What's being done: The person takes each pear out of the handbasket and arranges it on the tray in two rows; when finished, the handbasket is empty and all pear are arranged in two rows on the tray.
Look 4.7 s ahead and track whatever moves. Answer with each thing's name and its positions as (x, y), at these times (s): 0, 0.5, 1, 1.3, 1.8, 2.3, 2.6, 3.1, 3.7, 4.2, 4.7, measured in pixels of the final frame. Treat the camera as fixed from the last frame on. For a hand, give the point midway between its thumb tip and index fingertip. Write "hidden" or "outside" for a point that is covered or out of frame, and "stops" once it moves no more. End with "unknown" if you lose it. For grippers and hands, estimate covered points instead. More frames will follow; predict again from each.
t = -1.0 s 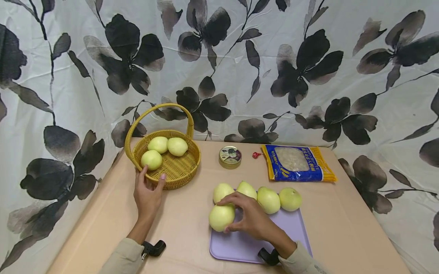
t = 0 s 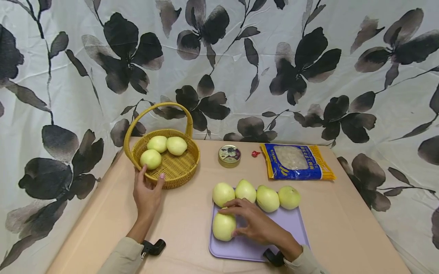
pale green pear: (176, 145) (176, 145) (176, 145) (176, 145) (176, 145) (176, 145) (176, 145) (176, 145) (175, 145) (173, 147) (176, 157)
right hand: (223, 226) (220, 226) (222, 222) (220, 214) (209, 181) (187, 158) (178, 150) (171, 143) (169, 144) (169, 150) (170, 159)

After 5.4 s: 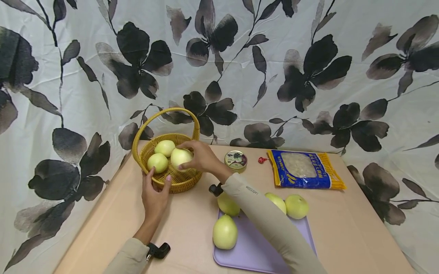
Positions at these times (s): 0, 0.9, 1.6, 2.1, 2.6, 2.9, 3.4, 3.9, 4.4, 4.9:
pale green pear: (181, 158) (205, 175) (240, 202) (250, 223) (249, 226) stops
right hand: (175, 158) (199, 175) (237, 202) (247, 224) (246, 226) (247, 226) (249, 219) (244, 195) (220, 170) (187, 159)

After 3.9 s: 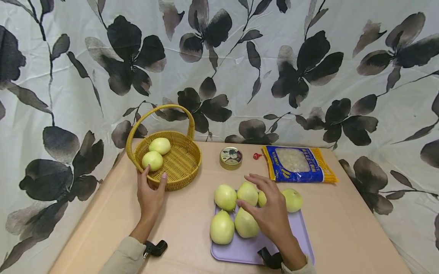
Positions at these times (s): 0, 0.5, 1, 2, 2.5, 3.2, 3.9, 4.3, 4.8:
pale green pear: (152, 161) (152, 161) (152, 161) (152, 161) (151, 161) (161, 168) (166, 158) (172, 161) (184, 173)
right hand: (240, 191) (217, 167) (182, 157) (146, 143) (146, 157) (154, 171) (159, 159) (163, 162) (176, 174)

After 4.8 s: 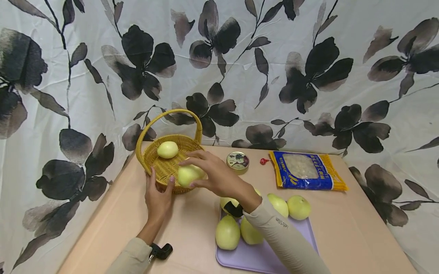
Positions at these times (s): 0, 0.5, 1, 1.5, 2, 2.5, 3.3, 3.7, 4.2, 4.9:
pale green pear: (191, 176) (213, 186) (246, 197) (273, 215) (282, 230) stops
right hand: (183, 177) (206, 191) (240, 203) (268, 219) (276, 234) (273, 234) (272, 221) (260, 204) (238, 182) (200, 157)

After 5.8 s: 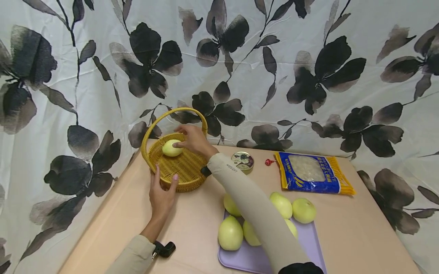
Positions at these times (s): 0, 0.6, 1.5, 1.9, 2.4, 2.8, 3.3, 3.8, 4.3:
pale green pear: (172, 148) (172, 149) (174, 155) (173, 152) (178, 155) (198, 156) (232, 168) (264, 187) (287, 206)
right hand: (171, 139) (165, 141) (169, 155) (167, 152) (172, 155) (193, 157) (230, 170) (263, 189) (287, 206)

